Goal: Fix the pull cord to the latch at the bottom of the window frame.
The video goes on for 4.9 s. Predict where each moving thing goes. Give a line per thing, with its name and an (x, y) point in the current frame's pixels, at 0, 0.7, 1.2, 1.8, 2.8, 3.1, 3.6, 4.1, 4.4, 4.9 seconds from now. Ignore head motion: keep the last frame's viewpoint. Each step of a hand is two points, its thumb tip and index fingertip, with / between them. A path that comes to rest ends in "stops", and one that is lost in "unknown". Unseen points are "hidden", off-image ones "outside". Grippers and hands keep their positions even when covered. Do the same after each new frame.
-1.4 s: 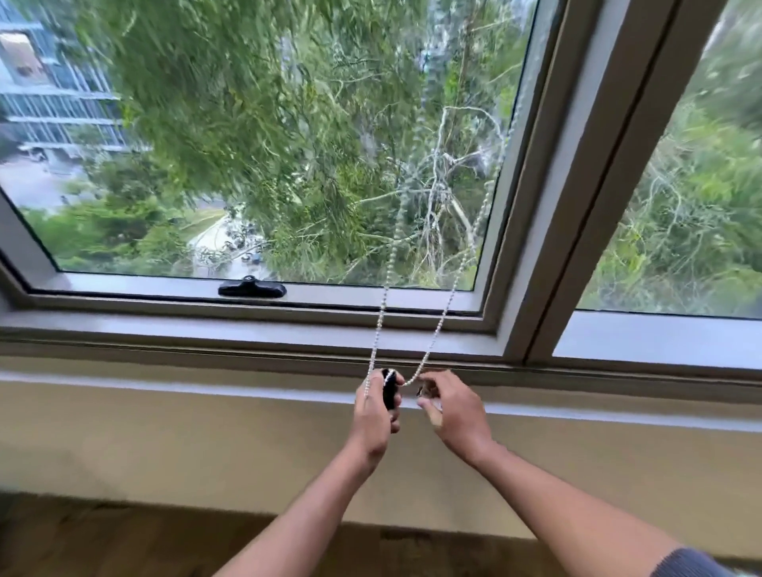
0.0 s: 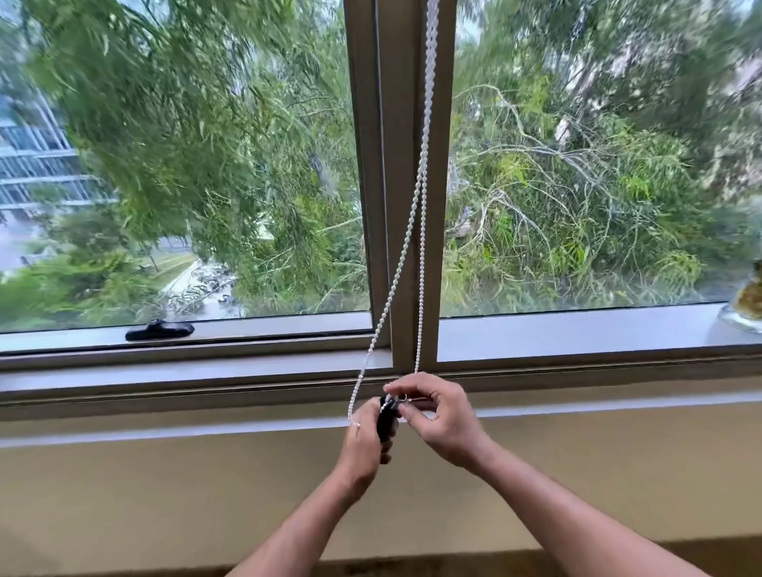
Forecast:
white beaded pull cord: (421, 226) (406, 220) (414, 225) (409, 228) (418, 222) (408, 221) (421, 220) (434, 216) (440, 218) (431, 226)
black fob with metal ring: (387, 416) (390, 415) (395, 419) (392, 416) (390, 413) (391, 409) (392, 402) (392, 393) stops
left hand: (378, 403)/(394, 423) (383, 402)/(394, 423) (389, 404)/(403, 428) (386, 403)/(399, 422) (384, 395)/(404, 413) (387, 392)/(401, 413) (388, 378)/(403, 403) (402, 409)/(403, 379) (400, 401)/(398, 373) (405, 400)/(401, 378)
right hand: (402, 405)/(388, 388) (406, 399)/(387, 388) (409, 403)/(392, 393) (404, 407)/(392, 392) (414, 400)/(389, 389) (403, 395)/(389, 388) (411, 388)/(389, 378) (405, 380)/(389, 366) (407, 381)/(387, 366) (407, 386)/(389, 374)

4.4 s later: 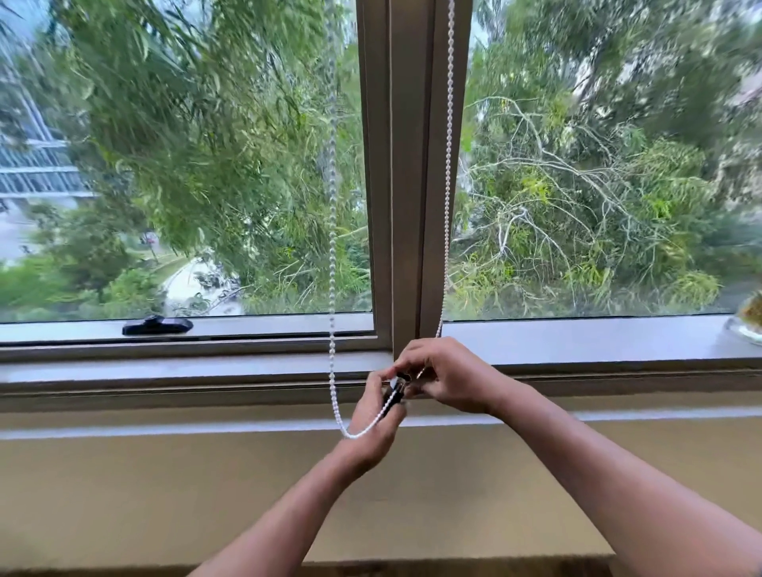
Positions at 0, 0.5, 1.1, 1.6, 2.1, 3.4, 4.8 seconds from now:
white beaded pull cord: (446, 220) (438, 228) (433, 231) (445, 222) (444, 220) (412, 237) (413, 233)
black fob with metal ring: (393, 396) (394, 399) (397, 403) (403, 391) (417, 406) (410, 433) (400, 431)
left hand: (401, 405)/(399, 377) (405, 405)/(403, 382) (408, 413)/(406, 393) (409, 404)/(411, 390) (413, 426)/(417, 384) (407, 415)/(406, 416) (395, 412)/(397, 414)
right hand: (409, 385)/(388, 370) (408, 391)/(391, 378) (408, 389)/(398, 378) (422, 387)/(395, 370) (413, 413)/(412, 392) (412, 415)/(414, 421) (415, 414)/(411, 418)

